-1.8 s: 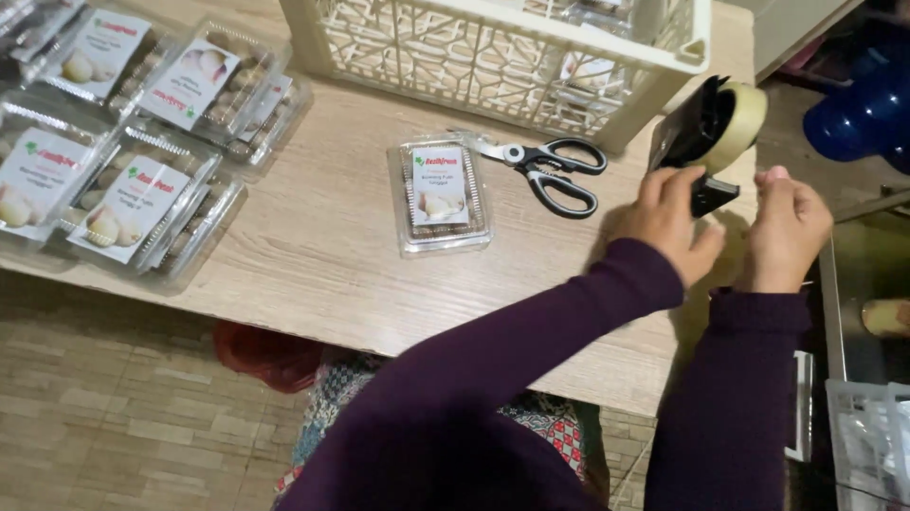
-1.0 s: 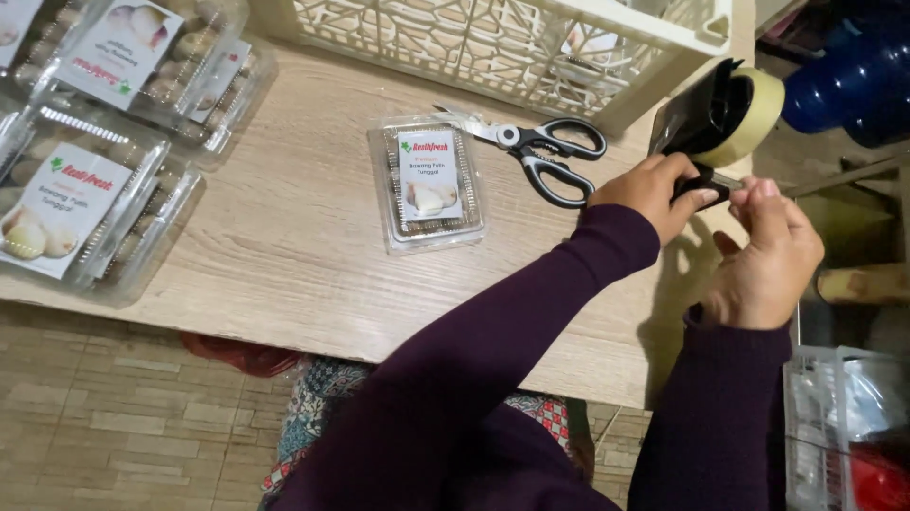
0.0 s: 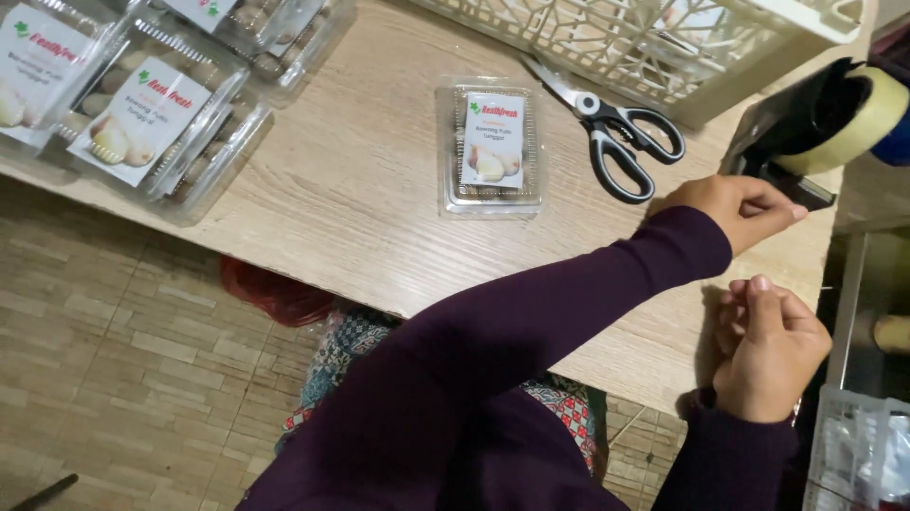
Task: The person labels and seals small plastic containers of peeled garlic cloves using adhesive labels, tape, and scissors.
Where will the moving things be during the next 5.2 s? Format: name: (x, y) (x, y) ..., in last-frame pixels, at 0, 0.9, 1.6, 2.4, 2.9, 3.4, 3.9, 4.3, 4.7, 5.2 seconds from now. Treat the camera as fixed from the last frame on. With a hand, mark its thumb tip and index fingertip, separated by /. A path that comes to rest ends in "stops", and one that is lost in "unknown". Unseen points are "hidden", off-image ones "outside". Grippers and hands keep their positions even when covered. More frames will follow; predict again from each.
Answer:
strip of clear tape: hidden (706, 277) (622, 322) (706, 400) (558, 301) (499, 222) (500, 211) stops
left hand: (808, 210)/(789, 225) (751, 267)/(753, 215) (609, 337)/(603, 279) (636, 357)/(647, 351) (502, 291)/(500, 224) (440, 223)/(418, 164) (439, 213)/(419, 166) (437, 211)/(416, 168) (435, 211)/(418, 168) (435, 208)/(417, 161)
right hand: (758, 278)/(734, 291) (715, 291)/(692, 298) (648, 341)/(657, 360) (790, 429)/(784, 441) (612, 308)/(627, 314) (555, 226)/(587, 176) (548, 215)/(578, 166) (554, 212)/(574, 167) stops

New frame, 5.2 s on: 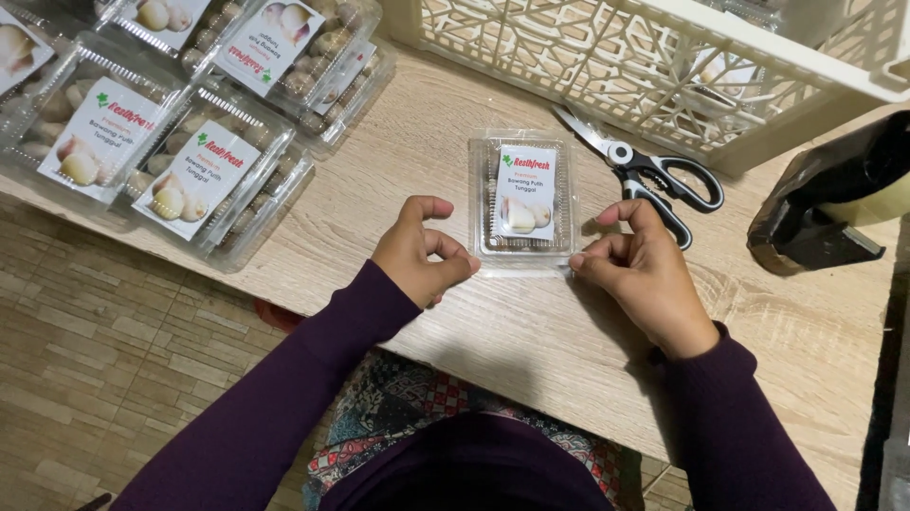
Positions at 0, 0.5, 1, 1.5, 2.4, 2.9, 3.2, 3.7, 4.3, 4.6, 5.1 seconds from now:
clear plastic garlic container with label: (523, 199) (527, 201) (526, 196) (522, 199) (521, 198) (523, 197) (524, 195) (530, 188) (532, 183) (526, 174) (526, 174)
strip of clear tape: (525, 270) (531, 262) (546, 254) (532, 259) (536, 256) hidden hidden hidden hidden hidden hidden
left hand: (463, 265)/(446, 217) (544, 238)/(521, 160) (546, 259)/(571, 199) (544, 274)/(569, 201) (513, 262)/(567, 201) (503, 261)/(559, 197) (503, 260)/(557, 189) (548, 238)/(538, 256) (503, 228)/(488, 244) (481, 232)/(465, 186) (618, 288)/(609, 248)
right hand: (576, 264)/(597, 222) (570, 262)/(586, 222) (580, 261)/(617, 211) (553, 261)/(561, 267) (561, 253)/(572, 261) (556, 269)/(567, 268) (546, 258)/(558, 266) (563, 256)/(577, 271) (557, 249)/(568, 254) (633, 233)/(659, 250) (647, 253)/(609, 257)

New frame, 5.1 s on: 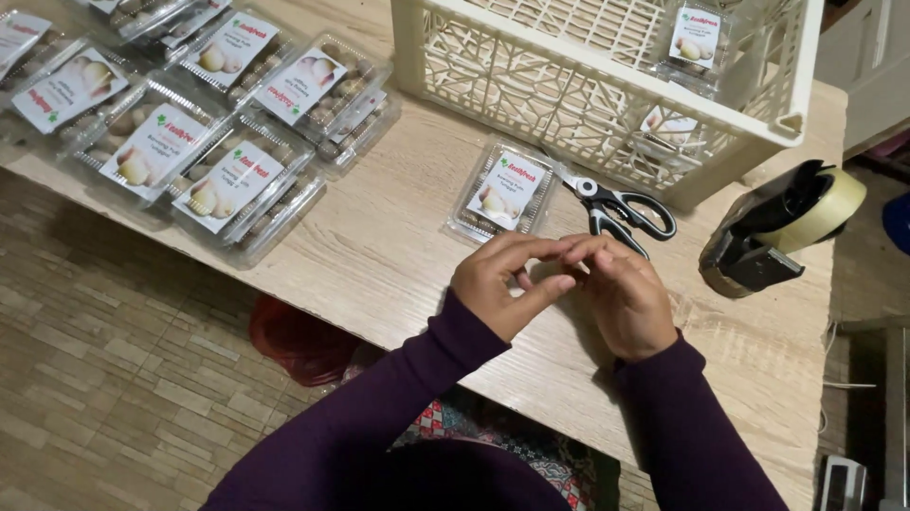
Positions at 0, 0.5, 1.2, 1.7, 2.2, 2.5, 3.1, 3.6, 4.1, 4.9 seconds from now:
clear plastic garlic container with label: (503, 193) (503, 193) (503, 193) (503, 193) (503, 193) (503, 193) (502, 188) (505, 228) stops
black and white scissors: (600, 196) (600, 196) (600, 196) (600, 196) (600, 196) (600, 196) (600, 201) (619, 227) (584, 230) (584, 216)
left hand: (571, 281)/(563, 247) (563, 254)/(559, 249) (267, 308)/(282, 301) (274, 297)/(273, 295) (276, 291)/(283, 314) (260, 329)/(271, 331) (469, 215)/(458, 217) (451, 215)/(434, 193) (553, 178)/(541, 175) (269, 302)/(238, 266)
right hand: (597, 255)/(567, 260) (582, 255)/(564, 227) (626, 235)/(628, 221) (610, 240)/(609, 231) (614, 229)/(613, 226) (602, 238)/(604, 240) (606, 248)/(614, 206) (620, 269)/(636, 232) (597, 270)/(601, 218) (597, 251)/(603, 209)

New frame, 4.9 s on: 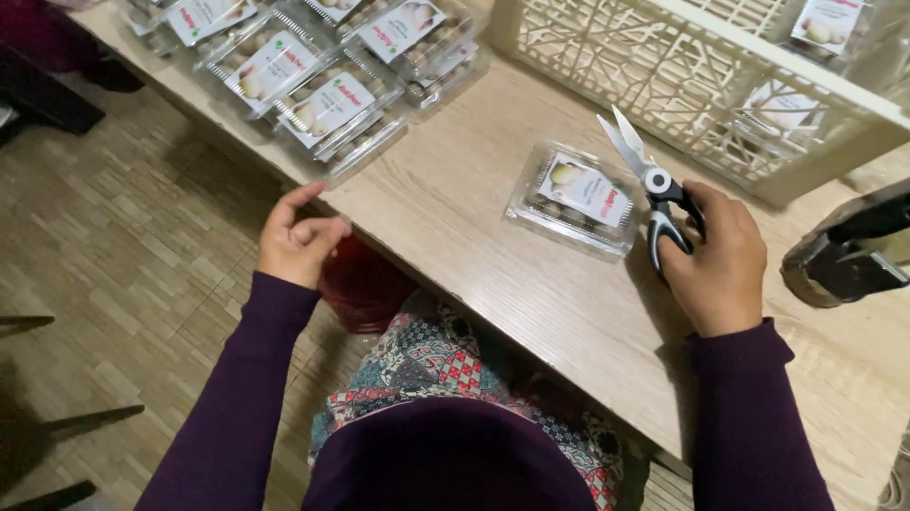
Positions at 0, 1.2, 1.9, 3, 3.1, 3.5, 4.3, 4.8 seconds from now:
clear plastic garlic container with label: (580, 197) (580, 197) (602, 204) (616, 211) (613, 192) (609, 169) (613, 184) (605, 179)
black and white scissors: (663, 193) (688, 176) (673, 176) (734, 168) (720, 176) (684, 194) stops
left hand: (344, 226)/(322, 189) (295, 234)/(289, 213) (617, 162)/(616, 149) (645, 190)/(661, 178) (639, 167)/(658, 152) (630, 132)/(648, 110) (638, 146)/(658, 125) (632, 144)/(657, 123)
right hand: (670, 233)/(685, 188) (655, 205)/(701, 166) (654, 216)/(682, 175) (686, 196)/(736, 167) (692, 209)/(713, 178) (665, 232)/(667, 194) stops

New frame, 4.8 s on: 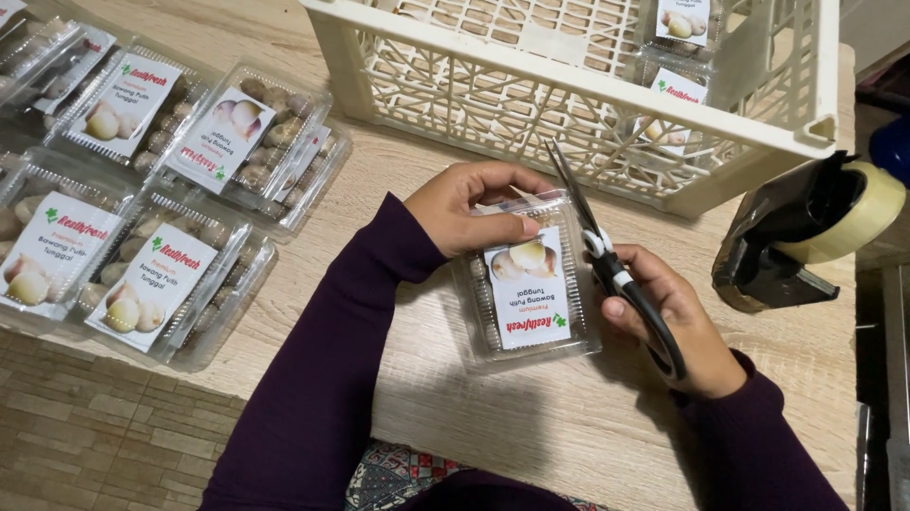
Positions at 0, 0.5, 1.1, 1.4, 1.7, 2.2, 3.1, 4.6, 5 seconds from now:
clear plastic garlic container with label: (525, 282) (488, 298) (490, 303) (485, 304) (474, 311) (476, 316) (541, 262) (550, 328) (550, 345)
black and white scissors: (606, 258) (599, 275) (595, 279) (591, 280) (590, 288) (588, 289) (670, 232) (668, 231) (652, 232)
left hand: (541, 235)/(560, 197) (510, 245)/(536, 219) (513, 250)/(544, 230) (510, 253)/(541, 231) (500, 260)/(533, 240) (505, 267)/(538, 250) (528, 202)/(540, 150) (566, 332)/(592, 306) (569, 345)/(588, 326)
right hand: (600, 300)/(588, 255) (599, 320)/(580, 275) (597, 322)/(576, 281) (595, 323)/(576, 283) (597, 333)/(573, 287) (602, 335)/(568, 290) (616, 285)/(642, 236) (623, 279)/(642, 221) (608, 275)/(638, 225)

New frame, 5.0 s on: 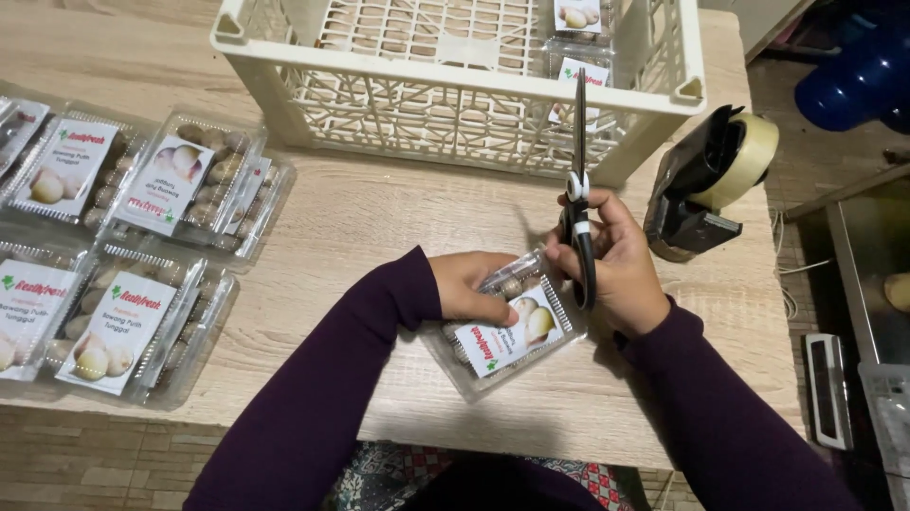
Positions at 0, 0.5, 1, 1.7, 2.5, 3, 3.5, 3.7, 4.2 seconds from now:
clear plastic garlic container with label: (503, 324) (536, 279) (530, 210) (440, 152) (450, 159) (446, 156) (443, 154) stops
black and white scissors: (577, 206) (666, 175) (712, 177) (568, 217) (570, 214) (569, 214) (567, 215) stops
left hand: (520, 321)/(537, 301) (450, 162)/(567, 231) (532, 226)/(532, 186) (432, 172)/(413, 142) (445, 171)/(432, 145) (447, 163)/(432, 140) (437, 164)/(426, 143) stops
right hand: (546, 251)/(565, 202) (606, 211)/(648, 175) (635, 198)/(702, 177) (561, 260)/(546, 207) (558, 254)/(548, 211) (557, 255)/(548, 212) (558, 257)/(547, 214) (560, 256)/(544, 217) (554, 258)/(540, 219)

